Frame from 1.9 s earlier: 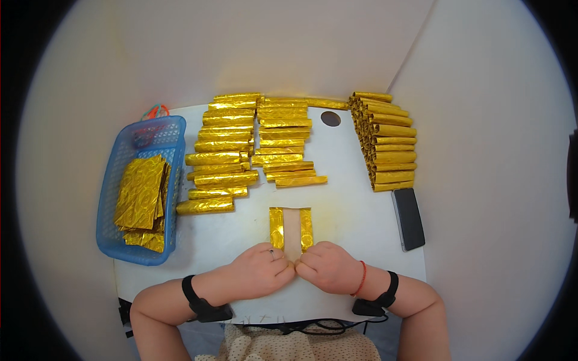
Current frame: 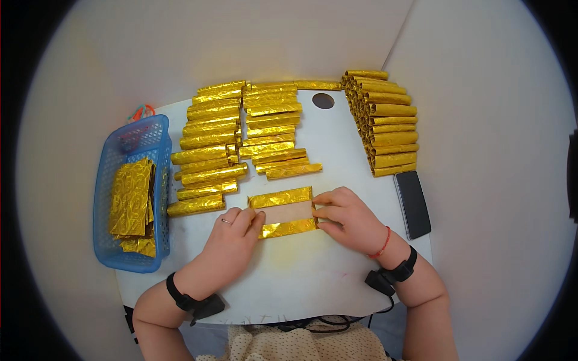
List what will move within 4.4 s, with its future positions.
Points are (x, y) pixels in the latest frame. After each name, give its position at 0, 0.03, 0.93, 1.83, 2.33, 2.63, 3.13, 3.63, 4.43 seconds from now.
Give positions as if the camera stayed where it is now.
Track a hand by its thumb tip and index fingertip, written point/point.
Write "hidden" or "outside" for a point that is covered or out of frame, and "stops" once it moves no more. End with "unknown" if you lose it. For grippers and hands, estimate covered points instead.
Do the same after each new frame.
gold foil paper sheet: (284, 213) (283, 214) (284, 216) (284, 221) stops
left hand: (249, 238)/(258, 211) (249, 238)/(259, 213) (251, 243)/(255, 232) (256, 248)/(258, 240) (254, 248)/(254, 244) (254, 247)/(251, 244) stops
right hand: (323, 225)/(315, 213) (323, 225)/(315, 214) (320, 240)/(323, 231) stops

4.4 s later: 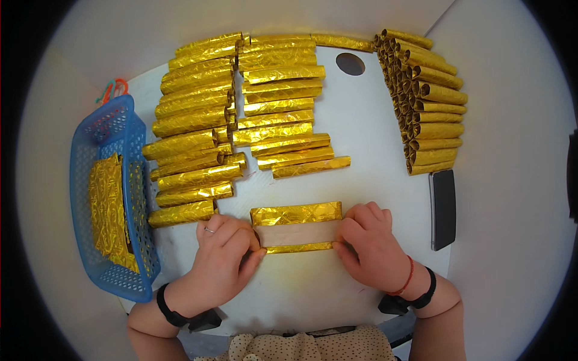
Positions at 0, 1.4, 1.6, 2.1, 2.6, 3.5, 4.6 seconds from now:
gold foil paper sheet: (297, 229) (296, 225) (299, 222) (299, 208) (312, 202) (318, 249) (319, 247)
left hand: (258, 254)/(254, 252) (262, 271)/(274, 247) (268, 264)/(281, 242) (291, 239)/(290, 234) (300, 228)/(299, 221) (303, 238)/(300, 243) (300, 241)/(315, 233)
right hand: (342, 246)/(342, 243) (330, 264)/(318, 243) (329, 256)/(322, 245) (319, 243)/(320, 240) (318, 225)/(321, 219) (338, 242)/(335, 243) (346, 239)/(340, 241)

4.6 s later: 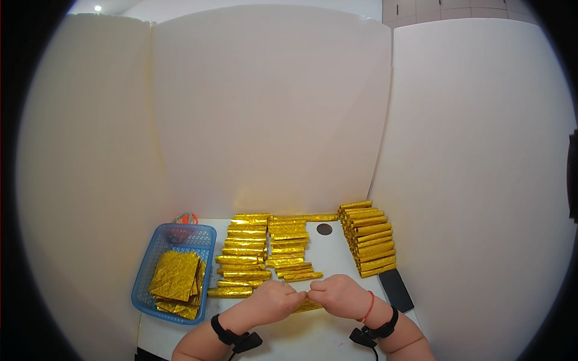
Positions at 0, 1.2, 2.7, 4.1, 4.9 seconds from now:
left hand: (297, 303)/(304, 297) (297, 299)/(298, 295) (289, 298)/(289, 296) (275, 324)/(280, 318) (274, 320)/(278, 316)
right hand: (319, 299)/(315, 298) (315, 294)/(315, 293) (321, 292)/(319, 291) (326, 311)/(325, 308) (327, 314)/(327, 310)

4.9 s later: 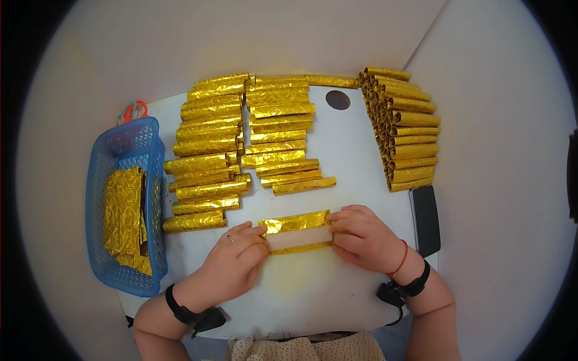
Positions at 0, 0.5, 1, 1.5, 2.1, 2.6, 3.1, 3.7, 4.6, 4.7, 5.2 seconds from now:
left hand: (261, 257)/(266, 254) (257, 256)/(262, 253) (265, 247)/(263, 237) (266, 243)/(261, 229) (267, 242)/(264, 229) (266, 241)/(263, 229) (265, 241)/(264, 230) (265, 241)/(262, 230) (262, 236)/(257, 222) (262, 234)/(254, 218) (294, 240)/(299, 228)
right hand: (336, 246)/(338, 243) (338, 243)/(337, 240) (330, 230)/(333, 227) stops

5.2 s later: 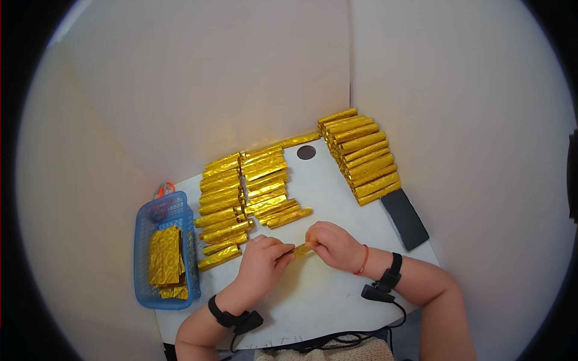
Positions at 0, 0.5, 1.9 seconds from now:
gold foil paper sheet: (299, 251) (297, 265) (310, 258)
left hand: (291, 258)/(291, 247) (300, 255)/(298, 254) (303, 250)/(301, 249)
right hand: (311, 244)/(313, 242) (310, 244)/(313, 235) (311, 232)/(315, 242)

